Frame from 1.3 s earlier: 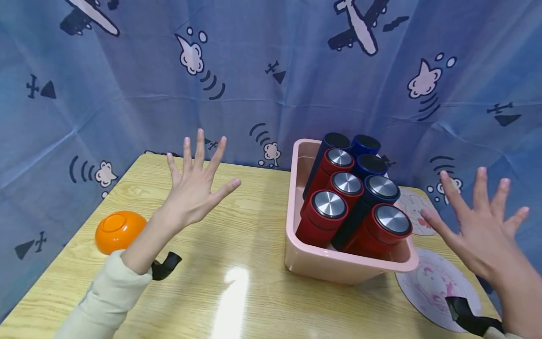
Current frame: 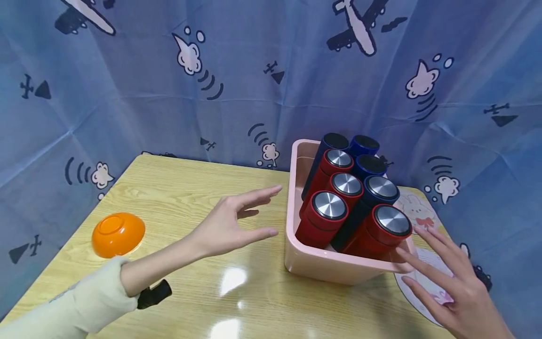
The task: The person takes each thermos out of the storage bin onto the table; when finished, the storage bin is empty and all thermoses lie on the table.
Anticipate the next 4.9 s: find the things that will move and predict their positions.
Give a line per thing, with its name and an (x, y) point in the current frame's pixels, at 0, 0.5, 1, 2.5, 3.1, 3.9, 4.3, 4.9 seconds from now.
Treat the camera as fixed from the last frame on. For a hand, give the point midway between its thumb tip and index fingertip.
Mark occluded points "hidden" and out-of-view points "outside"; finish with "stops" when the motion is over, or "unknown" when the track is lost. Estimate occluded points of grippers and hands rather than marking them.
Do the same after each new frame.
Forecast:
red thermos with steel lid: (319, 225) (319, 225) (319, 225) (319, 224) (318, 211) (316, 191) (309, 169) (272, 162)
left hand: (289, 209) (308, 209) (322, 210) (337, 213) (336, 195) (330, 159) (321, 129) (284, 129)

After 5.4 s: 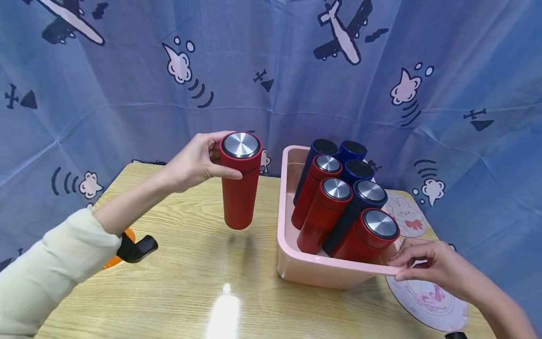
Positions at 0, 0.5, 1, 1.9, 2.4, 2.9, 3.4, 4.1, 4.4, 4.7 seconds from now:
red thermos with steel lid: (240, 183) (239, 200) (243, 200) (257, 176) (259, 172) (264, 172) stops
left hand: (254, 159) (246, 179) (250, 176) (259, 156) (262, 153) (268, 152) (262, 152) (242, 143) (239, 146) (241, 158)

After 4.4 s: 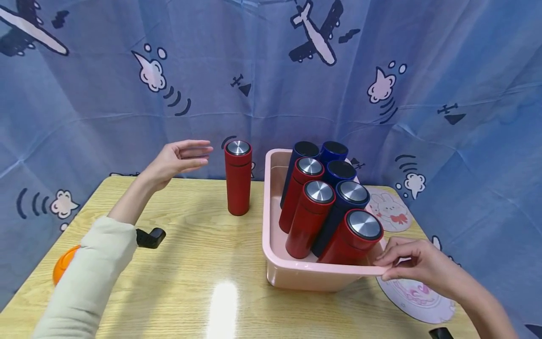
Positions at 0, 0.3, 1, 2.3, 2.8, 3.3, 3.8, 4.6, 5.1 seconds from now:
left hand: (218, 153) (220, 165) (253, 190) (322, 184) (326, 186) (324, 191) (324, 198) (325, 202) (323, 206)

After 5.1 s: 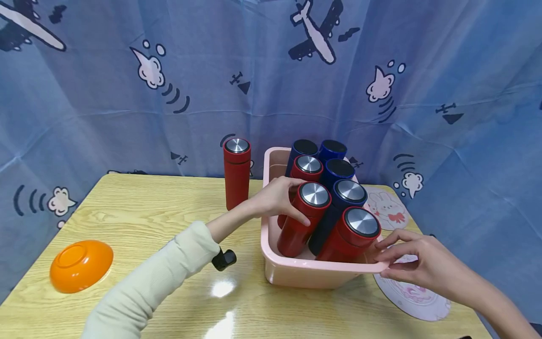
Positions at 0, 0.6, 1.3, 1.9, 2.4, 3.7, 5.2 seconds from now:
glossy red thermos with steel lid: (301, 221) (298, 226) (298, 225) (299, 225) (296, 219) (281, 178) (211, 178)
left hand: (321, 204) (315, 211) (316, 212) (316, 213) (314, 203) (287, 151) (218, 155)
right hand: (388, 269) (386, 268) (388, 260) stops

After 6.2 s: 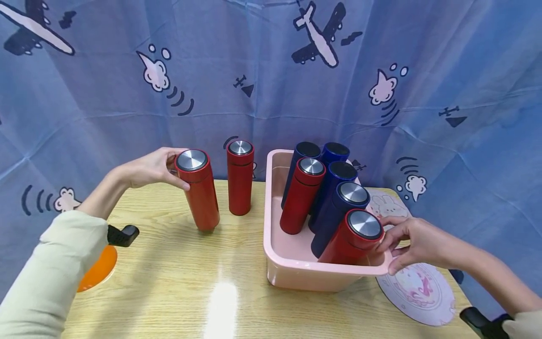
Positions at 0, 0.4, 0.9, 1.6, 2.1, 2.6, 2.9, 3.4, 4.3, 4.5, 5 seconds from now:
glossy red thermos with steel lid: (201, 192) (202, 188) (206, 182) (213, 180) (211, 180) (210, 173) stops
left hand: (207, 176) (209, 170) (211, 167) (217, 166) (215, 161) (203, 158) (190, 160) (184, 168) (239, 196) (257, 200) (303, 183)

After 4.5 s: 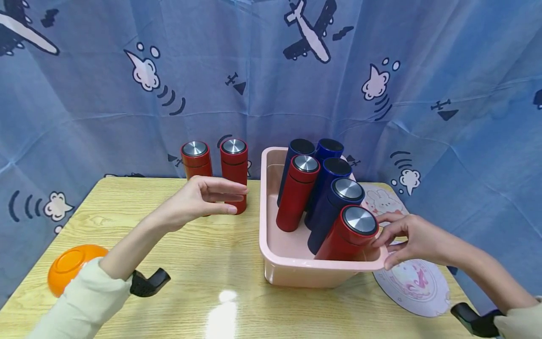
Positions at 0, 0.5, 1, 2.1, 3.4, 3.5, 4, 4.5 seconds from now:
red thermos with steel lid: (296, 195) (296, 195) (296, 195) (296, 198) (300, 218) (300, 218) (296, 191) (284, 165)
left hand: (251, 199) (297, 181) (315, 157) (314, 175) (320, 200) (321, 198) (312, 166) (296, 136)

